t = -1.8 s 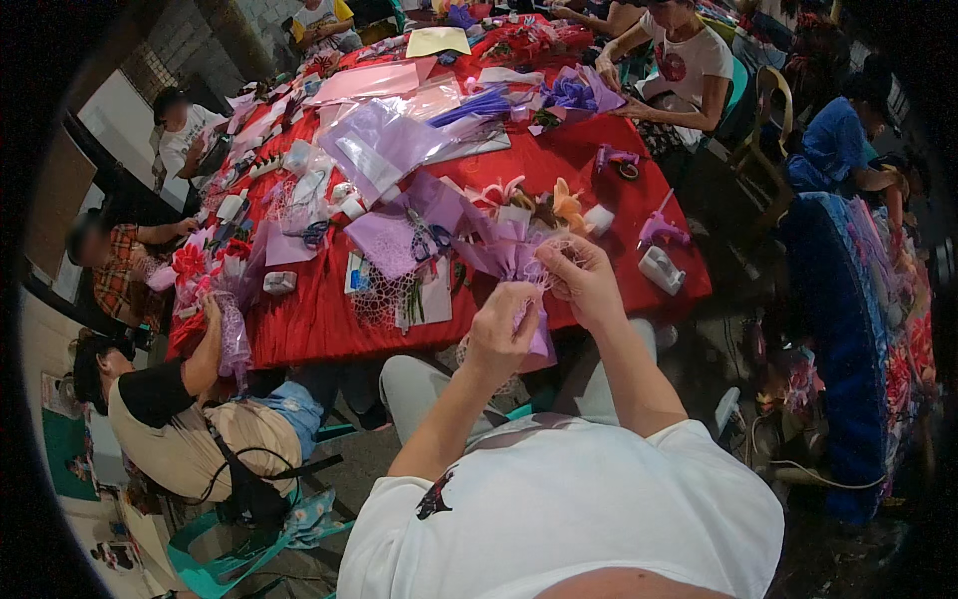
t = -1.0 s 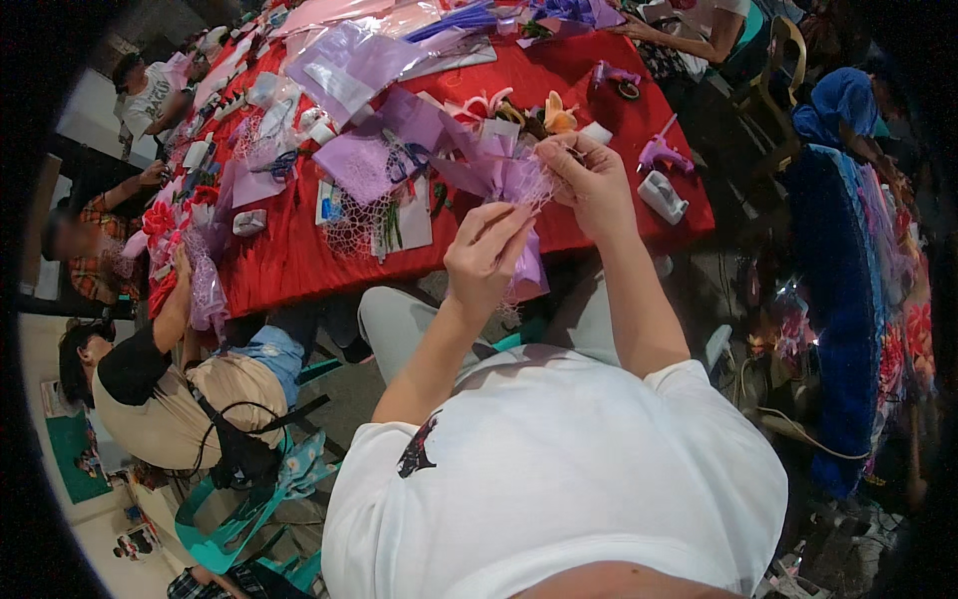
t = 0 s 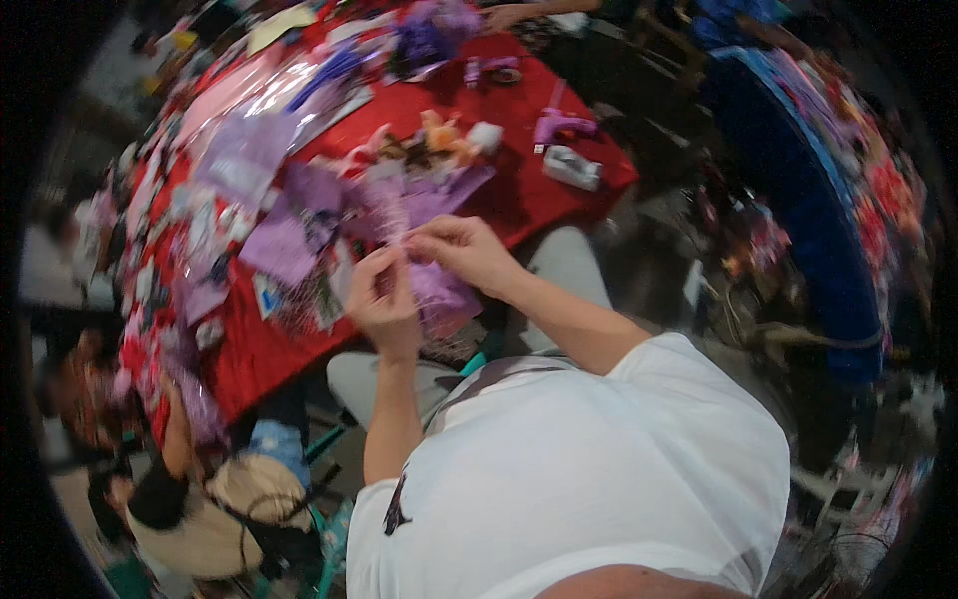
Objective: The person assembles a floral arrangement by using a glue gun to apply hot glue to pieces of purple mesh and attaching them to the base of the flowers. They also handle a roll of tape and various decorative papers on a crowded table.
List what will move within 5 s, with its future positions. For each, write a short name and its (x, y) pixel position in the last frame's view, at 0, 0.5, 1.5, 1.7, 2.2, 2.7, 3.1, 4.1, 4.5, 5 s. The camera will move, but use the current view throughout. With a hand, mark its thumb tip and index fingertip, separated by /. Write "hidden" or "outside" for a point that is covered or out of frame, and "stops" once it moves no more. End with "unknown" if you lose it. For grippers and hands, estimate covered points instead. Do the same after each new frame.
pale purple mesh piece: (401, 249) (339, 252) (330, 284) (329, 291) (343, 289) (352, 289) (349, 289) (422, 247) (409, 232) (394, 231)
pink hot glue gun: (557, 123) (557, 123) (626, 81) (642, 94) (583, 119) (584, 120) (570, 129) (543, 158) (455, 157) (411, 148)
left hand: (403, 255)/(398, 249) (319, 246)/(312, 242) (311, 286)/(306, 281) (318, 287)/(313, 281) (340, 293)/(331, 285) (343, 293)/(336, 287) (339, 295)/(335, 289) (419, 247)/(414, 245) (406, 237)/(399, 234) (404, 232)/(396, 227)
right hand: (427, 241)/(417, 238) (611, 141)/(609, 136) (632, 103)/(625, 95) (647, 114)/(646, 99) (602, 125)/(574, 127) (597, 162)/(582, 130) (589, 179)/(567, 144) (545, 202)/(544, 165) (439, 217)/(455, 165) (396, 197)/(413, 145)

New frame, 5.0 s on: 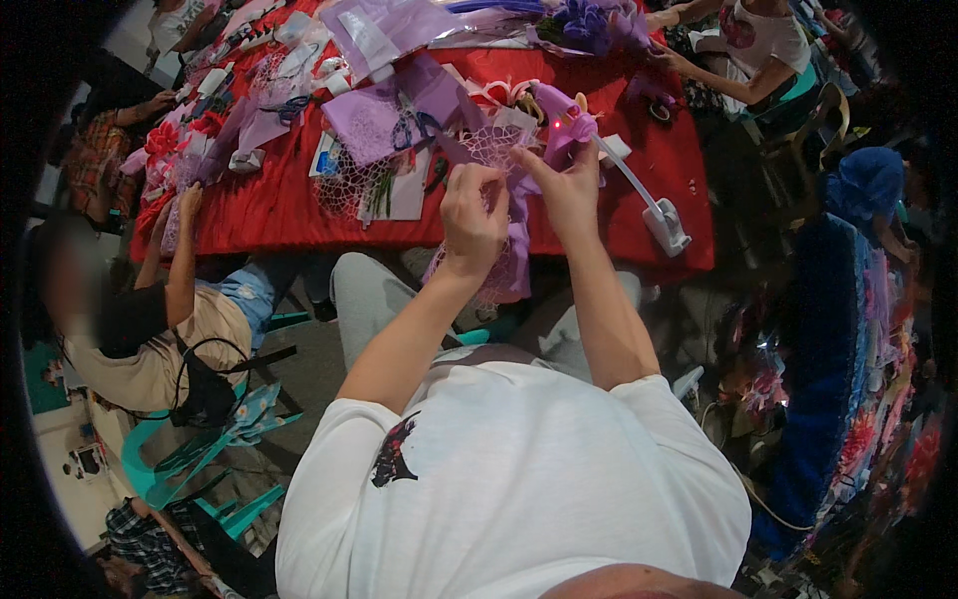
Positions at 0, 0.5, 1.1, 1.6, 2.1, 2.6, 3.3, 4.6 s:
pale purple mesh piece: (495, 177) (532, 184) (520, 193) (501, 193) (507, 200) (510, 203) stops
pink hot glue gun: (563, 117) (578, 127) (569, 121) (539, 116) (582, 115) (576, 155) (594, 142) (585, 159)
left hand: (503, 184)/(500, 175) (530, 191)/(520, 183) (517, 193)/(510, 184) (503, 187)/(496, 185) (500, 198)/(490, 187) (501, 199)/(489, 187) (501, 204)/(500, 191) (506, 200)/(502, 195)
right hand: (520, 149)/(562, 114) (548, 167)/(571, 125) (537, 170)/(562, 121) (504, 165)/(528, 122) (547, 155)/(579, 122) (535, 187)/(579, 147) (549, 174)/(613, 121) (546, 193)/(598, 147)

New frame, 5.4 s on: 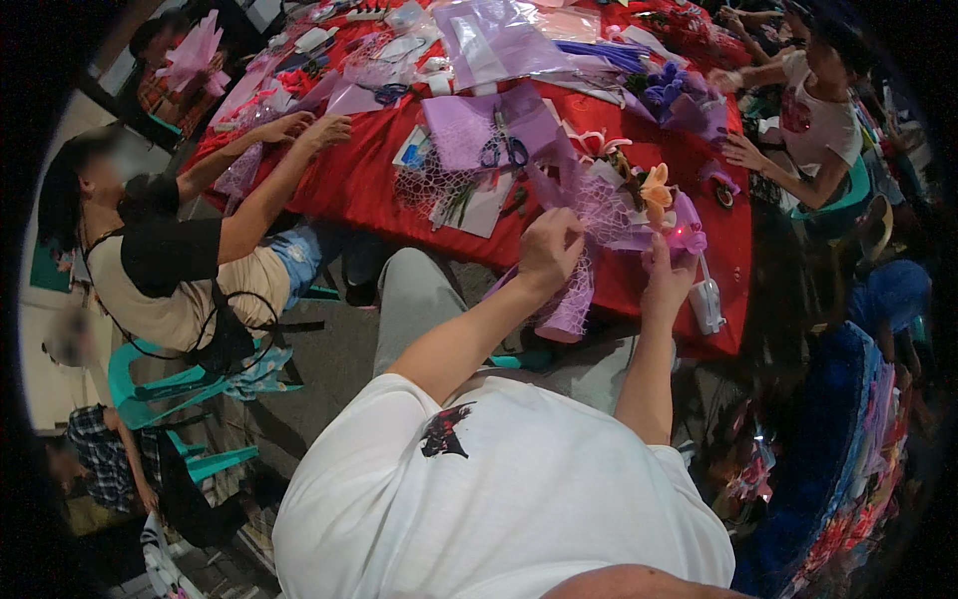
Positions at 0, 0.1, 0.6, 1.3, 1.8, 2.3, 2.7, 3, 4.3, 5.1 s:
pale purple mesh piece: (588, 235) (591, 234) (582, 237) (576, 239) (578, 237) (578, 240) (576, 238) (578, 241) (567, 254) (572, 244)
pink hot glue gun: (684, 226) (699, 236) (688, 247) (665, 252) (671, 254) (676, 259) (666, 253) (651, 236) (626, 290) (616, 187)
right hand: (656, 236)/(675, 227) (669, 244)/(682, 238) (659, 251)/(668, 247) (642, 248)/(647, 246) (647, 250)/(649, 247) (654, 256)/(655, 251) (629, 253)/(643, 250) (601, 244)/(633, 234) (615, 301)/(622, 296) (598, 208)/(618, 197)

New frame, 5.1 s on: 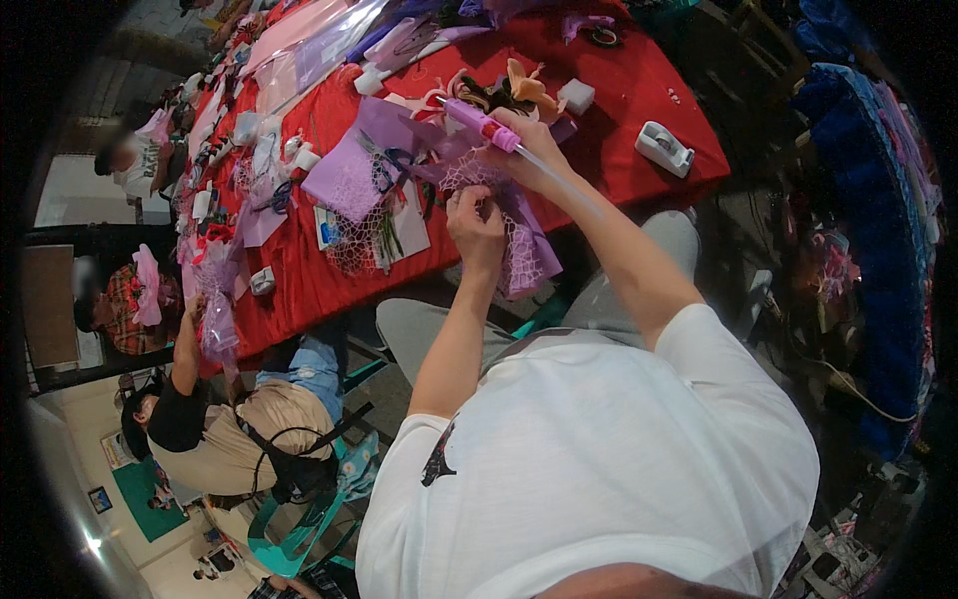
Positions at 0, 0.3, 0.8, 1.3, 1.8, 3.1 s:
pink hot glue gun: (482, 124) (468, 124) (559, 114) (571, 188) (576, 182) (562, 186)
right hand: (482, 155)/(491, 131) (470, 153)/(472, 120) (552, 144)/(555, 131) (571, 200)/(577, 206) (576, 191)/(580, 195) (557, 203)/(566, 200)

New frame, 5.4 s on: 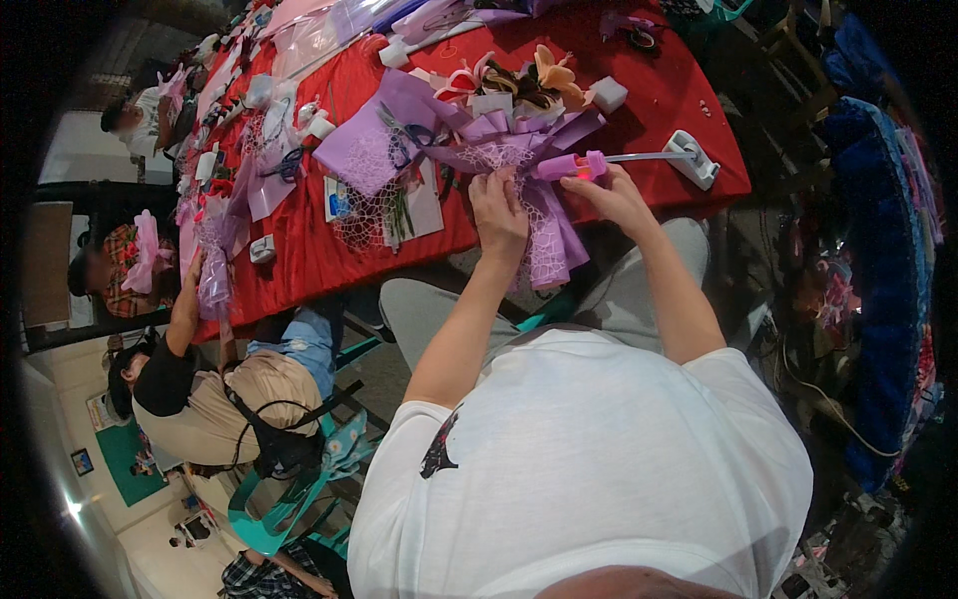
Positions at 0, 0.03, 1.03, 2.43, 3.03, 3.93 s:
pale purple mesh piece: (513, 180) (514, 180) (513, 179) (518, 187) (519, 182) (523, 200)
pink hot glue gun: (572, 166) (572, 166) (570, 165) (697, 115) (688, 118) (688, 118)
left hand: (510, 184)/(511, 170) (510, 184)/(511, 170) (510, 184)/(512, 170) (508, 185)/(508, 172) (516, 186)/(495, 170) (494, 199)/(478, 195)
right hand: (567, 183)/(567, 179) (566, 182)/(566, 179) (565, 179)/(574, 187) (701, 130)/(710, 126) (575, 164)/(574, 157) (533, 175)/(543, 163)

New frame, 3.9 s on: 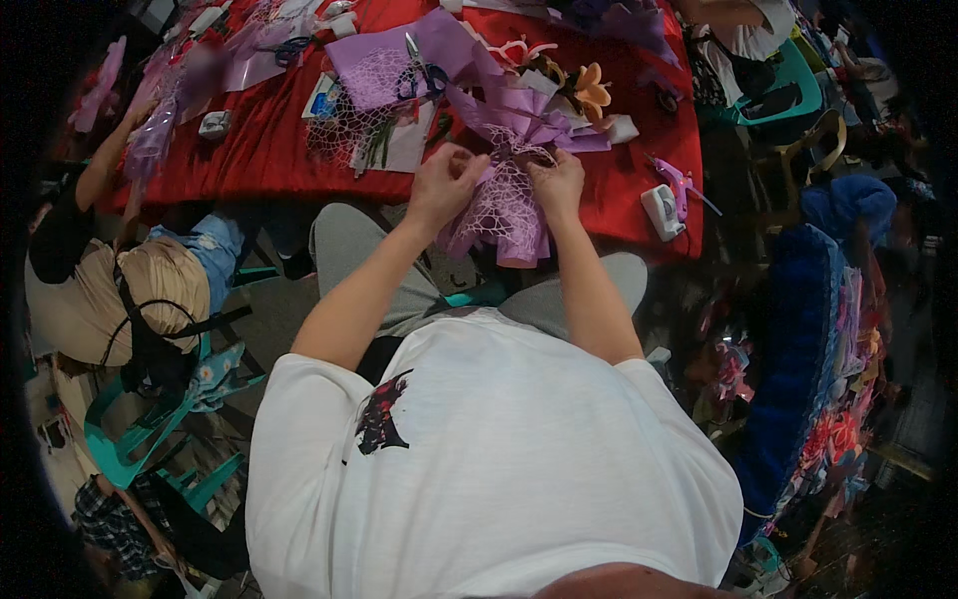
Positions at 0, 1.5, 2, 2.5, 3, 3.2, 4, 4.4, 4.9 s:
pale purple mesh piece: (504, 180) (505, 166) (509, 174) (528, 175) (508, 165) (508, 166) (519, 175) (500, 169) (502, 166)
left hand: (483, 166)/(467, 156) (501, 158)/(481, 160) (475, 146)/(464, 149) (491, 150)/(487, 143) (499, 155)/(493, 147) (500, 156)/(494, 148) (510, 175)/(513, 156) (486, 179)/(476, 150) (466, 199)/(477, 188)

